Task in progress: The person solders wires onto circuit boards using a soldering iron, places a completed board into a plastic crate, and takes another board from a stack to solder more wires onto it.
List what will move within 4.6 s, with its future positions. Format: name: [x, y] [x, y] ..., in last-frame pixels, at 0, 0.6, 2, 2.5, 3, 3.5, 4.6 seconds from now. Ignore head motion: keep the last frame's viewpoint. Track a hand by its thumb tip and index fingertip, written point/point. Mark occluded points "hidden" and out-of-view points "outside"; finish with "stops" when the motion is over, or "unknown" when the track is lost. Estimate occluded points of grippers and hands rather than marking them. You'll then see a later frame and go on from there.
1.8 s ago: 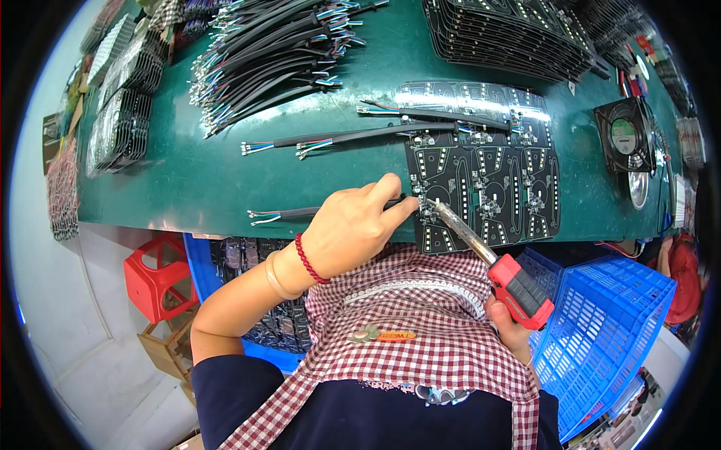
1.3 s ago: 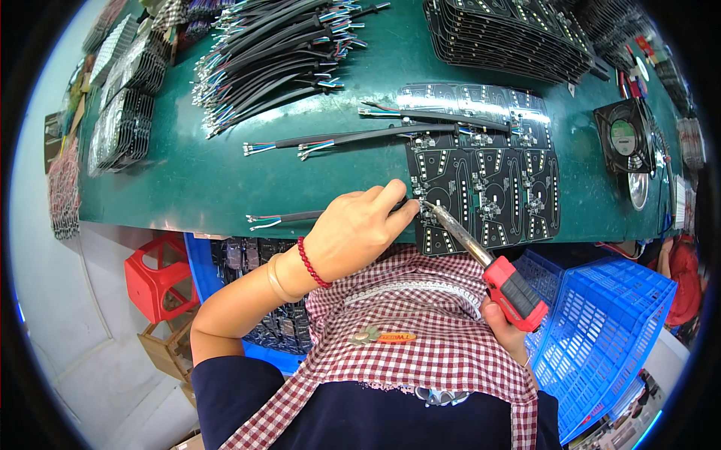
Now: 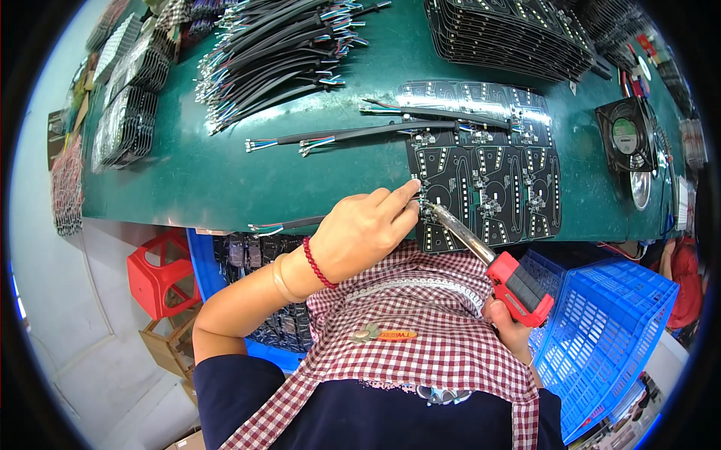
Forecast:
red soldering gun: [509, 279] [521, 269] [520, 266] [538, 261] [574, 257] [587, 254] [548, 202]
black sleeved wire cable: [321, 220] [322, 222] [323, 225] [322, 226] [354, 220] stops
black sleeved wire cable: hidden hidden hidden hidden hidden [265, 36] [409, 233]
left hand: [393, 225]/[410, 206] [393, 226]/[409, 206] [395, 225]/[409, 208] [396, 224]/[408, 207] [343, 123]/[354, 108] [260, 52]/[264, 44] [469, 265]/[495, 251]
right hand: [484, 307]/[488, 295] [509, 297]/[508, 277] [507, 295]/[509, 278] [522, 290]/[519, 271] [561, 280]/[551, 258] [576, 275]/[564, 255] [511, 238]/[515, 221]

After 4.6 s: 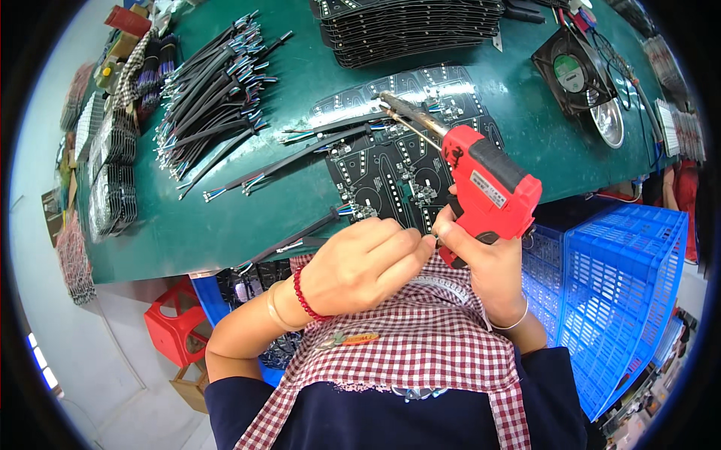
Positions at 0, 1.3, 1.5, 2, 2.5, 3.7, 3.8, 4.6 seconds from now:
red soldering gun: [479, 174] [509, 248] [509, 249] [517, 247] [512, 250] [518, 249] [517, 249] [525, 240]
black sleeved wire cable: [332, 243] [327, 206] [326, 207] [324, 210] [326, 215] hidden hidden [329, 215]
left hand: [405, 260]/[424, 241] [380, 208]/[406, 189] [382, 207]/[406, 189] stops
right hand: [444, 223]/[447, 204] [492, 280]/[493, 269] [492, 280]/[493, 268] [507, 277]/[505, 255] [495, 281]/[495, 269] [500, 283]/[500, 268] [501, 283]/[500, 269] [517, 269]/[511, 250]

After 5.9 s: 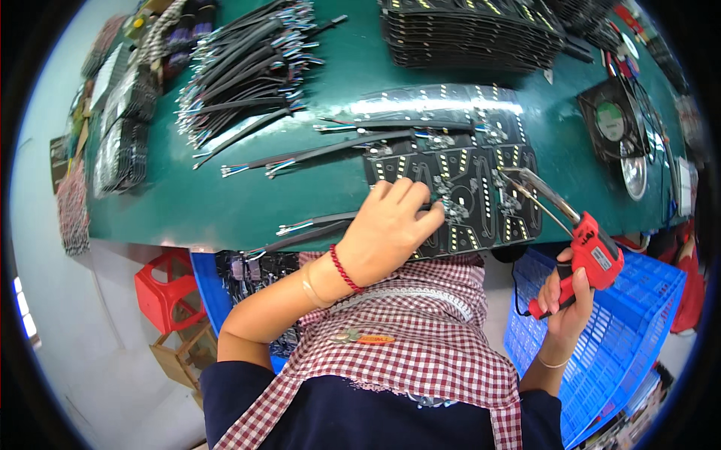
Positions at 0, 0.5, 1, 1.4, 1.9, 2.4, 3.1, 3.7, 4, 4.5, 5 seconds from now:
red soldering gun: [588, 243] [590, 242] [576, 227] [551, 222] [586, 240] [552, 270] [541, 274] [546, 274] [544, 275] [552, 274] [546, 275]
black sleeved wire cable: hidden [249, 102] [368, 206] [427, 248] [384, 205] [384, 201] [383, 205] stops
left hand: [418, 224]/[438, 208] [282, 111]/[283, 94] [437, 243]/[456, 221] [468, 264]/[482, 244] [442, 211]/[476, 198] [438, 212]/[472, 197] [436, 215]/[470, 197] [437, 214]/[468, 198] [444, 217]/[471, 198] stops
right hand: [585, 266]/[565, 255] [589, 263]/[567, 250] [530, 254]/[545, 221] [491, 257]/[515, 222] [555, 253]/[561, 229] [540, 295]/[536, 278] [527, 300]/[526, 287] [535, 300]/[531, 284] [531, 299]/[527, 285] [541, 301]/[536, 280] [534, 300]/[530, 282]

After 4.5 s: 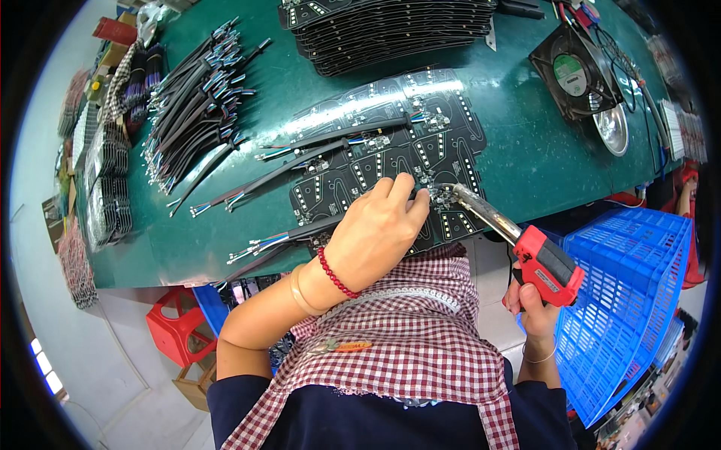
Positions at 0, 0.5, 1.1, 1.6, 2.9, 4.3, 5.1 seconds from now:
red soldering gun: [534, 254] [527, 256] [540, 251] [533, 248] [543, 246] [548, 223] [539, 239]
right hand: [525, 285]/[518, 262] [516, 285]/[512, 266] [524, 284]/[523, 264] [522, 282]/[520, 269] [533, 279]/[528, 257] [549, 255]/[538, 244] [530, 272]/[528, 263]

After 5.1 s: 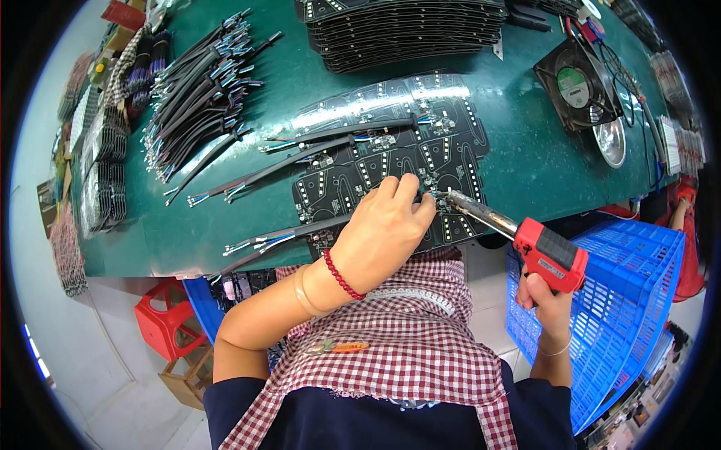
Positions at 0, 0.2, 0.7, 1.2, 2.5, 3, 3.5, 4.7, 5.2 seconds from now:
red soldering gun: [536, 245] [530, 256] [559, 258] [582, 250] hidden [619, 212] [604, 200] [613, 228] [614, 238]
black circuit board panel: [394, 201] [394, 201] [394, 201] [408, 189] [94, 238] [252, 291] [252, 273] stops
black circuit board panel: [386, 117] [386, 117] [386, 117] [386, 117] [111, 244] [254, 299] [248, 278] [254, 271] [249, 267]
black sleeved wire cable: [339, 219] [339, 220] [313, 215] [313, 215] hidden hidden hidden hidden hidden
left hand: [406, 219]/[429, 196] [406, 220]/[428, 196] [405, 245]/[420, 181] [396, 249]/[423, 152] [118, 297]/[90, 269] [253, 306]/[241, 300] [297, 265]/[269, 257] [300, 266]/[280, 256] [290, 263]/[270, 272]
right hand: [526, 277]/[524, 268] [518, 288]/[520, 273] [545, 283]/[538, 260] [570, 274]/[559, 253] [638, 251]/[611, 253] [616, 213]/[591, 220] [592, 208]/[576, 185] [603, 237]/[590, 208] [598, 248]/[585, 216]

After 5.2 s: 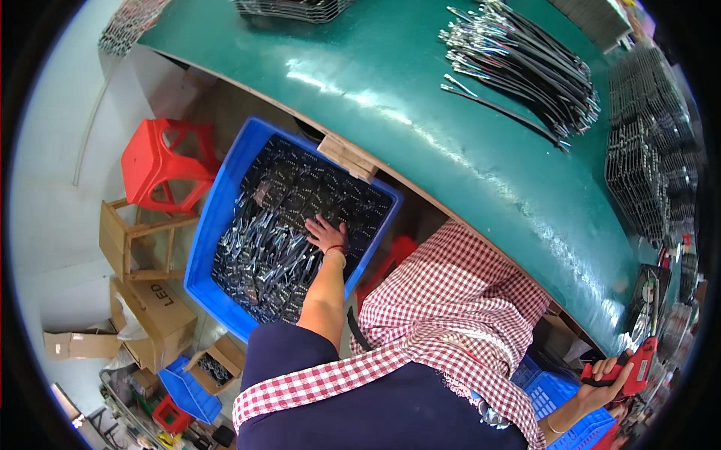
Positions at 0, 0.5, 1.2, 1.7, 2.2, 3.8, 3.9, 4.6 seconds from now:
red soldering gun: [638, 365] [623, 370] [606, 385] [608, 387] [606, 392] [607, 392] [608, 391] [625, 330]
black circuit board panel: [652, 176] [652, 176] [646, 174] [663, 216] [595, 231] [604, 219] stops
black circuit board panel: hidden hidden hidden hidden [654, 178] [576, 289] [575, 282] [584, 269]
left hand: [344, 222]/[317, 212] [369, 255]/[357, 251] [640, 194]/[647, 159] [645, 226]/[658, 201] [577, 268]/[604, 231] [601, 253]/[609, 248] [597, 250]/[603, 251] [577, 303]/[610, 272]
right hand: [630, 366]/[630, 349] [615, 375]/[617, 360] [599, 388]/[601, 375] [602, 389]/[605, 375] [600, 393]/[604, 380] [601, 394]/[605, 379] [602, 392]/[605, 378] [618, 336]/[615, 318]

